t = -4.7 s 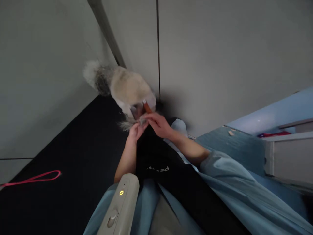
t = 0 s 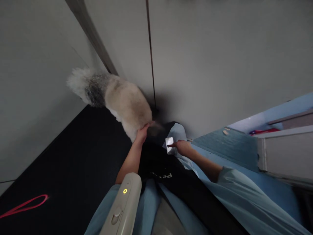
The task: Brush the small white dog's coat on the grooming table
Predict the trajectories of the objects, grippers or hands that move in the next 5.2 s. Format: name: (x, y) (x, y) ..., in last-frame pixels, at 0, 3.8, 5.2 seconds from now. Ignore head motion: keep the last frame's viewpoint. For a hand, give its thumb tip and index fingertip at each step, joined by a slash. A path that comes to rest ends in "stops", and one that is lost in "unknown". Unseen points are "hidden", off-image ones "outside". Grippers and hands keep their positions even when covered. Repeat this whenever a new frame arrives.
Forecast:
slicker brush with wooden handle: (171, 146) (162, 135) (152, 122)
left hand: (149, 124)/(150, 123) (152, 131)/(154, 130) (137, 123)/(145, 123)
right hand: (174, 145)/(170, 143) (174, 140)/(170, 136) (164, 130)/(160, 130)

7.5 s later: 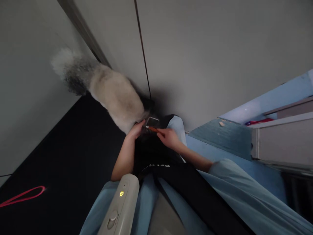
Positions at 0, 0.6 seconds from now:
slicker brush with wooden handle: (153, 127) (151, 142)
right hand: (161, 137)/(161, 138) (156, 141)/(157, 143)

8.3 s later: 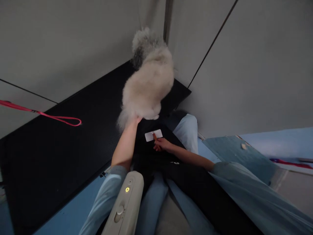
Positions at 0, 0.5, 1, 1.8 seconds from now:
slicker brush with wooden handle: (154, 136) (166, 136) (155, 130) (157, 131)
right hand: (151, 134)/(154, 136) (164, 148)/(165, 143) (164, 121)/(162, 120) (162, 124)/(163, 122)

